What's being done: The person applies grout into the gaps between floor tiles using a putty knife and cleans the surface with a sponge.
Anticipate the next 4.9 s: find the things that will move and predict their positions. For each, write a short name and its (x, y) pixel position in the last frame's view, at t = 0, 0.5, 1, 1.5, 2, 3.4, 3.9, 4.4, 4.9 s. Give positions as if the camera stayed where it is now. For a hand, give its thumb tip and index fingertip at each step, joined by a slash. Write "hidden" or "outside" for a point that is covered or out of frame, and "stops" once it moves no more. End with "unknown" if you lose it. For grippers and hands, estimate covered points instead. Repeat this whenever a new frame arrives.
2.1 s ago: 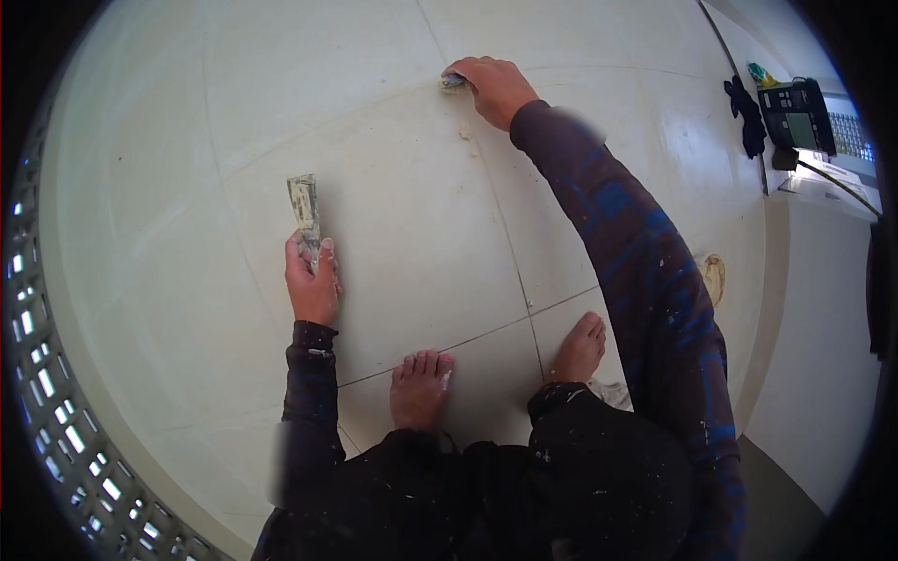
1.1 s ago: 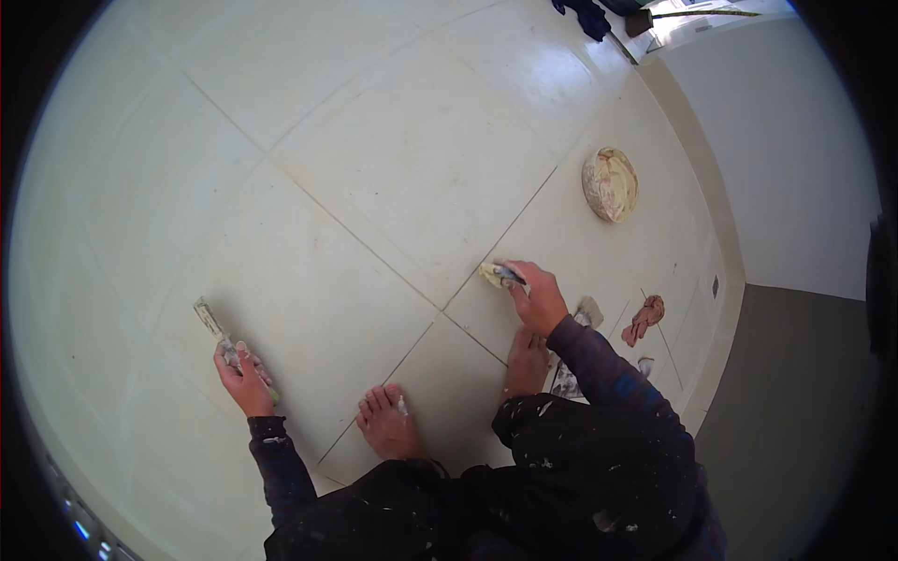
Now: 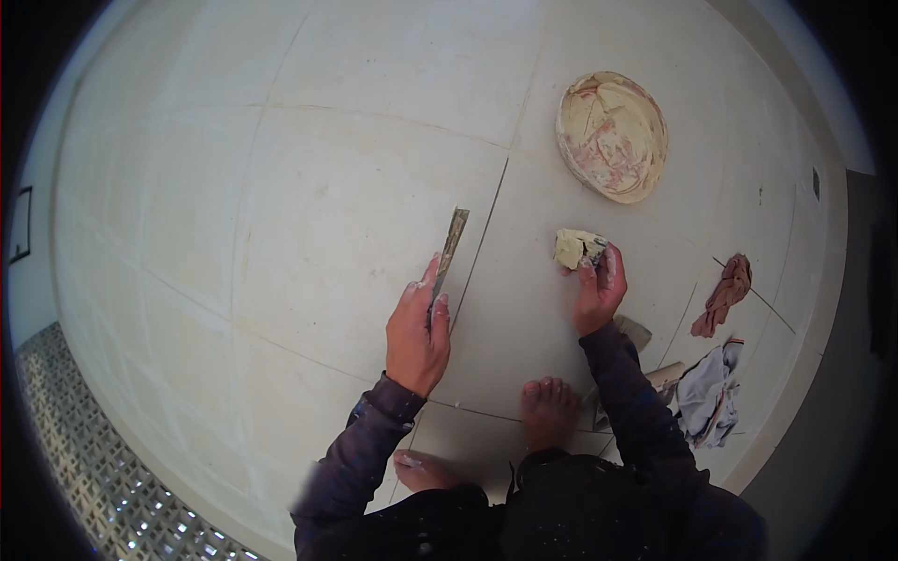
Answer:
putty knife with green handle: (443, 264) (499, 201) (469, 301) (501, 196) (458, 332) (427, 317) (377, 291) (375, 289) (373, 298)
small grout-covered scraper blade: (579, 250) (585, 249) (589, 238) (589, 245) (599, 234) (514, 334) (431, 288) (423, 285) (420, 289)
reddish-brown rag: (725, 293) (725, 293) (725, 293) (725, 293) (725, 293) (725, 293) (744, 287) (535, 147) (480, 270)
left hand: (439, 301)/(434, 262) (494, 253)/(477, 226) (461, 357)/(452, 317) (491, 246)/(479, 212) (447, 377)/(437, 349) (479, 354)/(449, 317) (412, 309)/(395, 287) (405, 302)/(390, 285) (403, 307)/(389, 292)
right hand: (585, 260)/(587, 237) (591, 261)/(593, 236) (596, 253)/(600, 228) (595, 256)/(598, 231) (604, 245)/(609, 222) (529, 364)/(511, 323) (748, 286)/(770, 272) (545, 156)/(540, 127) (496, 296)/(477, 275)

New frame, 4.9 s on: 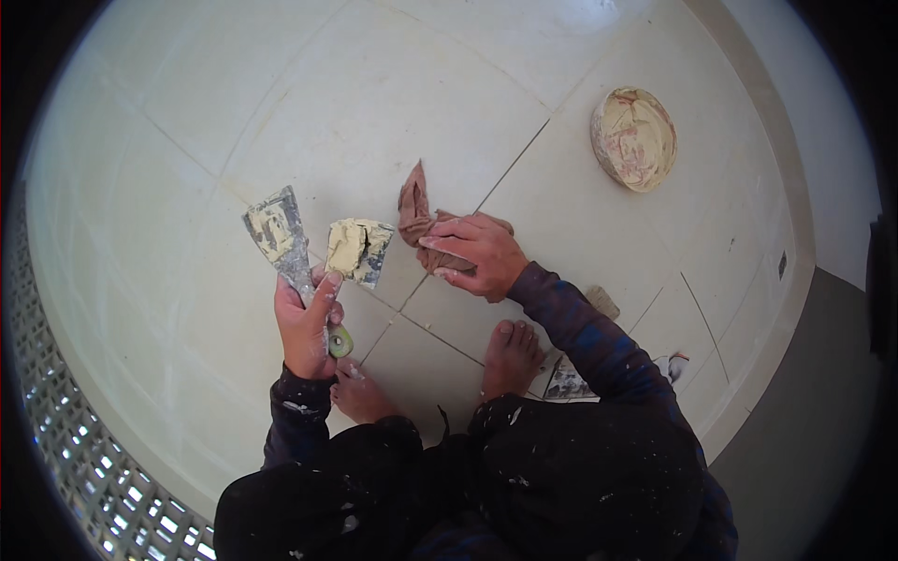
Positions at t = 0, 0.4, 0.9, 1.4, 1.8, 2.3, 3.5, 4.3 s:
putty knife with green handle: (290, 257) (286, 268) (263, 304) (295, 307) (433, 246) (492, 150) (342, 361) (289, 297)
small grout-covered scraper blade: (359, 251) (346, 253) (332, 282) (374, 295) (511, 285) (579, 264) (534, 280) (348, 279)
reddish-brown rag: (438, 236) (501, 295) (454, 294) (553, 308) (587, 302) (587, 302) (587, 302) (551, 306)
left hand: (335, 275)/(310, 250) (327, 283)/(304, 255) (312, 313)/(284, 289) (351, 324)/(318, 299) (463, 287)/(445, 262) (472, 189)/(463, 167) (356, 389)/(344, 365) (344, 322)/(315, 294)
right hand: (448, 271)/(430, 241) (515, 310)/(516, 294) (421, 333)/(400, 315) (511, 354)/(512, 336) (513, 307)/(499, 289) (583, 282)/(572, 267) (541, 297)/(529, 277) (516, 318)/(553, 279)

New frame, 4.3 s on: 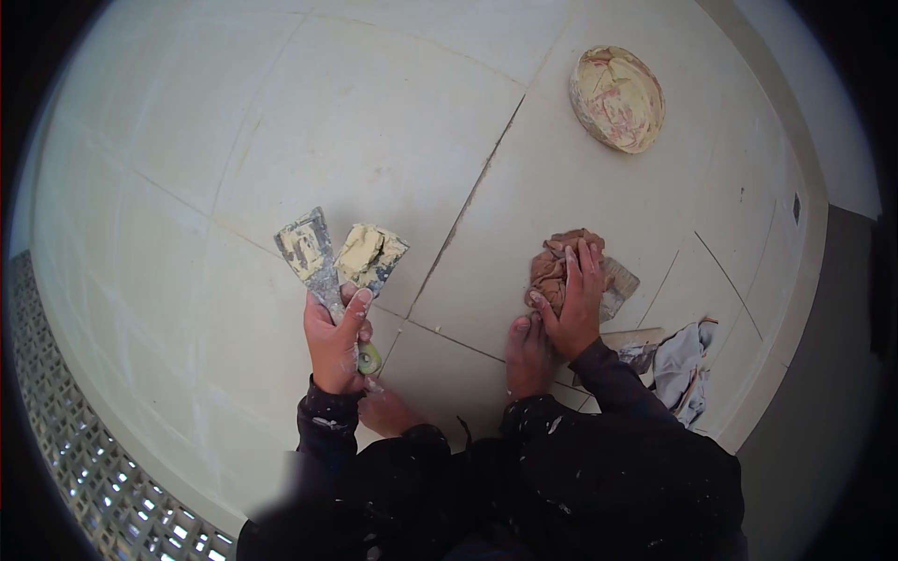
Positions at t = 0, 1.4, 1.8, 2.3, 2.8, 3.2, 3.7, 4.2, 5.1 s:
putty knife with green handle: (320, 273) (295, 277) (297, 284) (304, 273) (272, 277) (284, 306) (362, 264) (355, 275) (329, 273)
small grout-covered scraper blade: (370, 257) (339, 245) (342, 258) (339, 250) (292, 249) (308, 279) (423, 251) (556, 98) (536, 137)
reddish-brown rag: (561, 269) (468, 302) (588, 274) (611, 247) outside hidden hidden hidden hidden
left hand: (367, 293)/(343, 273) (341, 282)/(317, 262) (345, 291)/(318, 275) (344, 282)/(315, 267) (294, 273)/(277, 270) (314, 301)/(293, 297) (418, 288)/(390, 271) (406, 286)/(377, 270) (370, 266)/(346, 260)
right hand: (541, 293)/(572, 251) (480, 343)/(458, 327) (572, 314)/(565, 278) (600, 248)/(608, 224) outside (543, 20)/(527, 9) (460, 289)/(445, 263) (564, 115)/(565, 97) (538, 145)/(537, 129)

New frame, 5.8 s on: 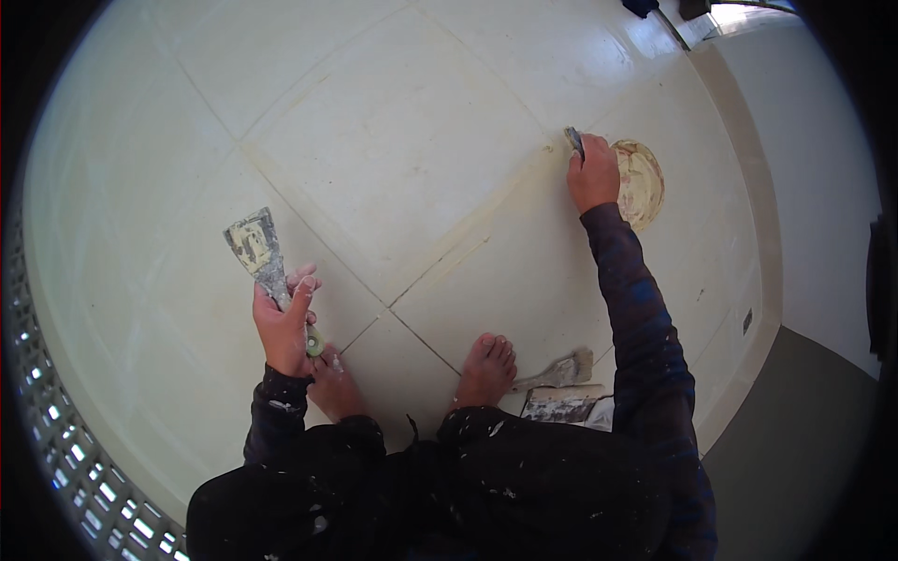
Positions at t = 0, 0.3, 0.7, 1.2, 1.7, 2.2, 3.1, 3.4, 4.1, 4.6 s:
putty knife with green handle: (268, 271) (268, 272) (267, 274) (266, 270) (280, 365) (267, 402) (255, 395) (253, 373) (275, 395) (268, 397)
small grout-covered scraper blade: (574, 142) (397, 302) (538, 203) (491, 234) (426, 199) (409, 72) (589, 190) (516, 162) (315, 219) (320, 215)
left hand: (306, 279)/(288, 263) (305, 280)/(283, 265) (305, 277)/(284, 264) (300, 267)/(285, 263) (299, 349)/(284, 350) (276, 392)/(277, 394) (263, 384)/(256, 380) (266, 364)/(263, 362) (288, 381)/(285, 384) (276, 381)/(276, 386)
right hand: (575, 156)/(577, 140) (420, 310)/(408, 289) (543, 220)/(545, 199) (495, 245)/(495, 221) (436, 199)/(431, 201) (421, 74)/(406, 63) (590, 194)/(589, 188) (515, 171)/(520, 157) (325, 212)/(311, 212) (337, 196)/(318, 211)

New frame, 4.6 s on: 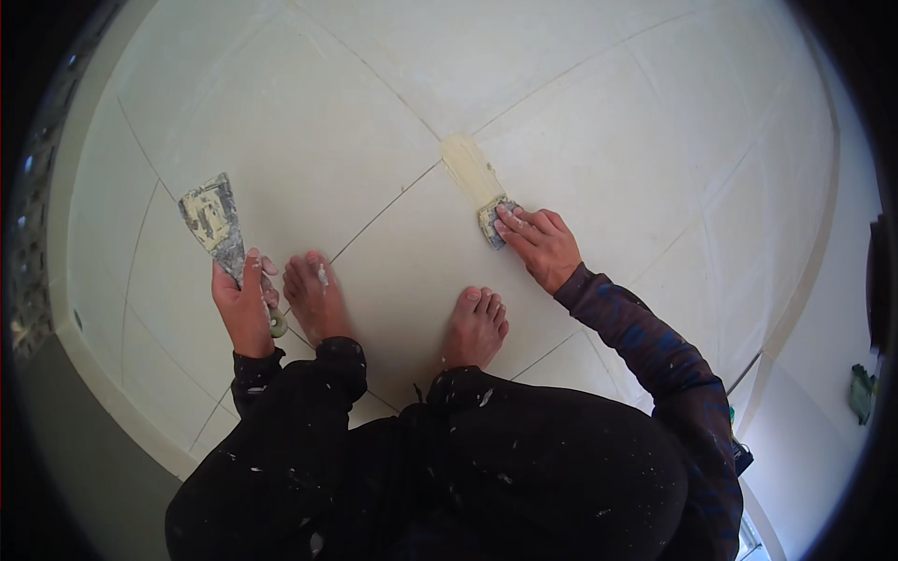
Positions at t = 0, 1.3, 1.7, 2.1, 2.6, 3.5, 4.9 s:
putty knife with green handle: (226, 245) (446, 261) (430, 250) (322, 187) (289, 182) (281, 178) (279, 183)
small grout-covered scraper blade: (495, 222) (510, 322) (492, 335) (551, 323) (488, 265) (562, 333) (517, 279)
left hand: (253, 250)/(247, 246) (468, 327)/(466, 284) (445, 300)/(439, 268) (362, 220)/(349, 189) (338, 206)/(314, 171) (306, 193)/(304, 173) (305, 197)/(302, 177)
right hand: (522, 242)/(501, 222) (509, 350)/(520, 320) (501, 358)/(509, 341) (539, 330)/(559, 323) (481, 280)/(496, 267) (551, 336)/(564, 335) (540, 290)/(524, 277)

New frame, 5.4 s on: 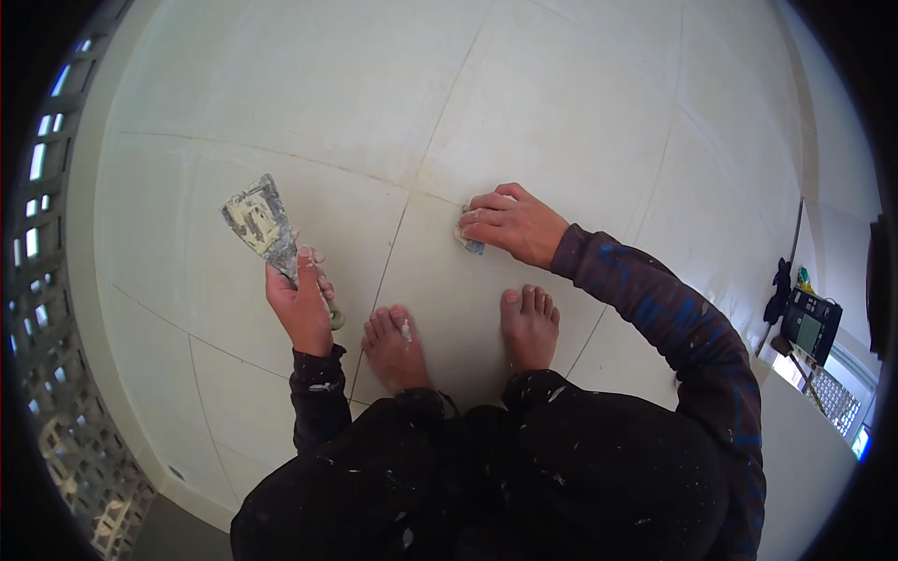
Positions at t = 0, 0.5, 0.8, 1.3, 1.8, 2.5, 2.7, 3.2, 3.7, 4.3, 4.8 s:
putty knife with green handle: (275, 243) (279, 225) (294, 227) (355, 233) (401, 228) (379, 232) (379, 232) (313, 210) (334, 332) (342, 328) (362, 319)
small grout-covered scraper blade: (469, 234) (648, 288) (610, 251) (551, 265) (487, 225) (433, 256) (424, 248) (354, 196) (340, 296) (348, 293) (368, 281)
round bowl of grout: (690, 371) (690, 371) (690, 371) (690, 371) (690, 371) (690, 371) (690, 371) (680, 360) (635, 284) (424, 70) (359, 169)
left hand: (303, 249)/(296, 234) (307, 236)/(301, 215) (312, 244)/(318, 244) (370, 271)/(367, 243) (441, 280)/(429, 224) (401, 274)/(398, 248) (396, 272)/(392, 249) (350, 224)/(337, 213) (352, 307)/(336, 313) (362, 301)/(351, 309) (384, 295)/(370, 302)
right hand: (491, 233)/(471, 233) (656, 300)/(654, 282) (616, 268)/(618, 240) (569, 285)/(557, 247) (498, 266)/(492, 229) (434, 296)/(436, 278) (461, 330)/(462, 286) (668, 362)/(662, 355) (694, 184)/(687, 186) (476, 19)/(467, 30) (394, 88)/(395, 99)

